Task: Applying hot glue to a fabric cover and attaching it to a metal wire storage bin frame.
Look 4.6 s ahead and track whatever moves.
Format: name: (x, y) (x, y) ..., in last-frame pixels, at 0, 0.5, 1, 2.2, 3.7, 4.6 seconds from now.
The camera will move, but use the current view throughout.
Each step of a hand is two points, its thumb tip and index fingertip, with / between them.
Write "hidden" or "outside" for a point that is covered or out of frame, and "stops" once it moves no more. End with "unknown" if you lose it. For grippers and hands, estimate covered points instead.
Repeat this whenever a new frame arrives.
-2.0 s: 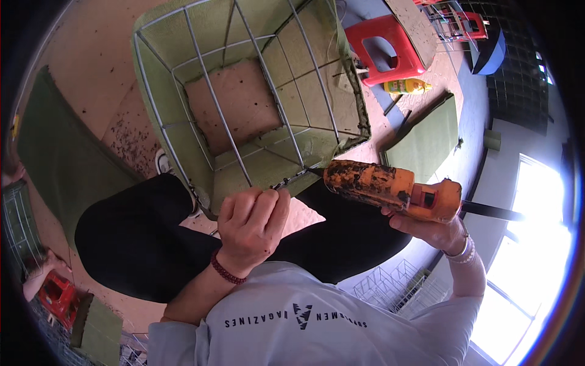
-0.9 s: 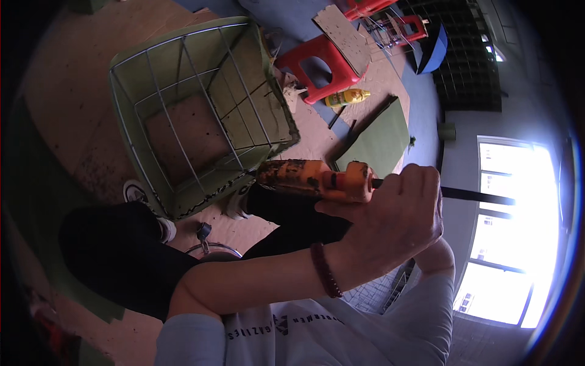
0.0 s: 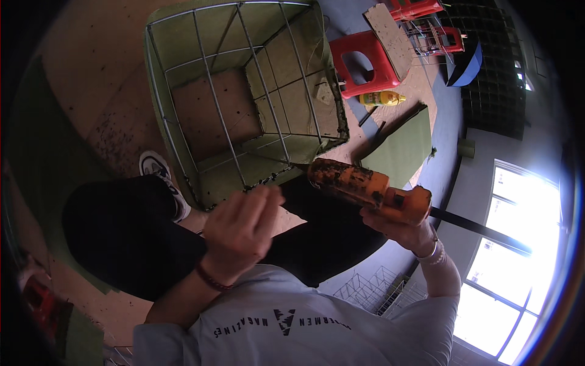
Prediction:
orange hot glue gun: (367, 189) (365, 197) (359, 201) (368, 197) (378, 167) (374, 175)
left hand: (273, 202)/(279, 190) (260, 207)/(264, 195) (261, 211)/(266, 197) (270, 203)/(279, 187) (300, 184)/(310, 176) (288, 192)/(296, 185)
right hand: (364, 231)/(358, 214) (357, 235)/(361, 211) (350, 239)/(358, 207) (360, 236)/(361, 221) (383, 202)/(383, 180) (377, 209)/(373, 192)

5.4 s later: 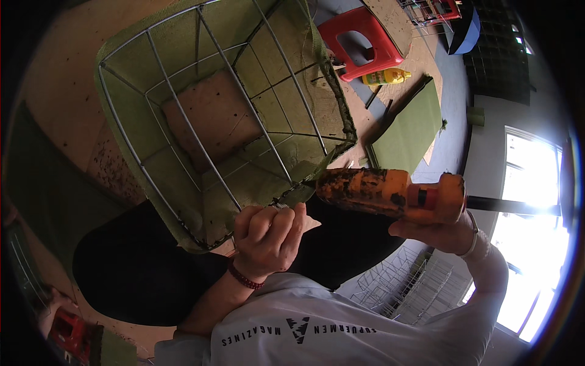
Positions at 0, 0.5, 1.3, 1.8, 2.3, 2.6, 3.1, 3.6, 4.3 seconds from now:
wire bin frame with green fabric cover: (224, 117) (224, 115) (222, 119) (221, 122) (222, 123) (221, 125) (221, 124) (226, 99) (218, 117)
orange hot glue gun: (388, 193) (385, 197) (373, 208) (375, 207) (345, 226) (345, 221) (350, 218) (383, 119) (332, 85)
left hand: (295, 217)/(298, 206) (292, 217)/(297, 208) (236, 236)/(234, 233) (239, 247)/(244, 244) (242, 251)/(243, 244) (244, 250)/(244, 243) (243, 249)/(244, 245) (214, 238)/(213, 245) (213, 251)/(204, 253)
right hand: (385, 237)/(389, 207) (383, 246)/(386, 211) (371, 256)/(372, 222) (371, 257)/(373, 222) (347, 270)/(344, 233) (344, 271)/(341, 233) (357, 267)/(352, 236) (382, 118)/(371, 114) (343, 83)/(342, 83)

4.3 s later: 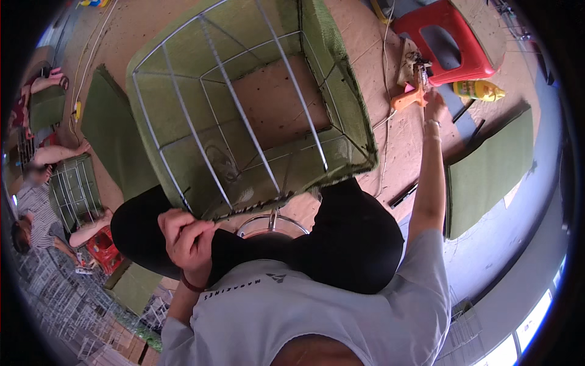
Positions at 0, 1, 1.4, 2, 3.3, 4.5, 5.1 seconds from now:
wire bin frame with green fabric cover: (251, 110) (223, 126) (222, 125) (222, 125) (231, 120) (232, 132) (252, 91)
orange hot glue gun: (413, 87) (402, 119) stops
left hand: (218, 226)/(205, 225) (230, 207)/(219, 205) (239, 198)/(226, 198) (243, 194)/(230, 192) (248, 169)/(240, 165) (241, 186)/(239, 185) (287, 168)/(288, 161)
right hand: (426, 87)/(427, 86) (304, 171)/(303, 161) (298, 171)/(298, 164) (292, 176)/(293, 159) (282, 168)/(273, 156) (267, 163)/(267, 152) (324, 149)/(308, 133)

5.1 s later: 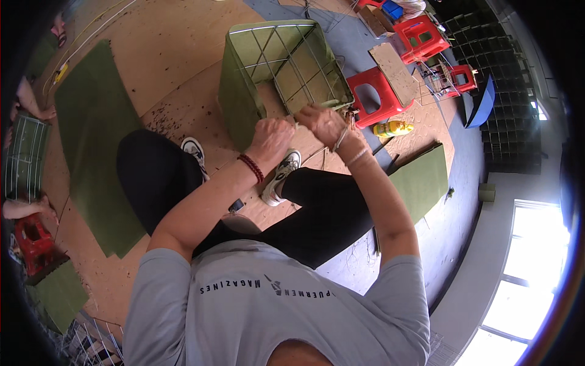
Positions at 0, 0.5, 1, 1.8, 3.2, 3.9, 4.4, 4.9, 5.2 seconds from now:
left hand: (283, 133)/(283, 131) (244, 124)/(253, 116) (255, 123)/(264, 113) (256, 117)/(261, 118) (271, 95)/(272, 93) (251, 132)/(253, 127) (255, 140)/(250, 132) stops
right hand: (306, 126)/(298, 116) (284, 142)/(277, 126) (271, 139)/(269, 126) (267, 126)/(267, 124) (267, 138)/(267, 128) (262, 142)/(266, 136) (259, 146)/(265, 139) (267, 138)/(271, 129) (268, 145)/(267, 136)

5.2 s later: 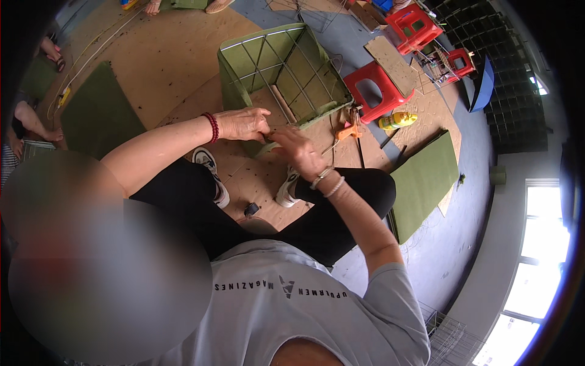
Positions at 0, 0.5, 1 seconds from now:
wire bin frame with green fabric cover: (282, 81) (268, 105) (246, 121)
left hand: (262, 141)/(258, 138) (251, 183)/(250, 184) (246, 193)/(250, 187)
right hand: (277, 147)/(276, 138) (288, 187)/(288, 176) (267, 198)/(262, 183)

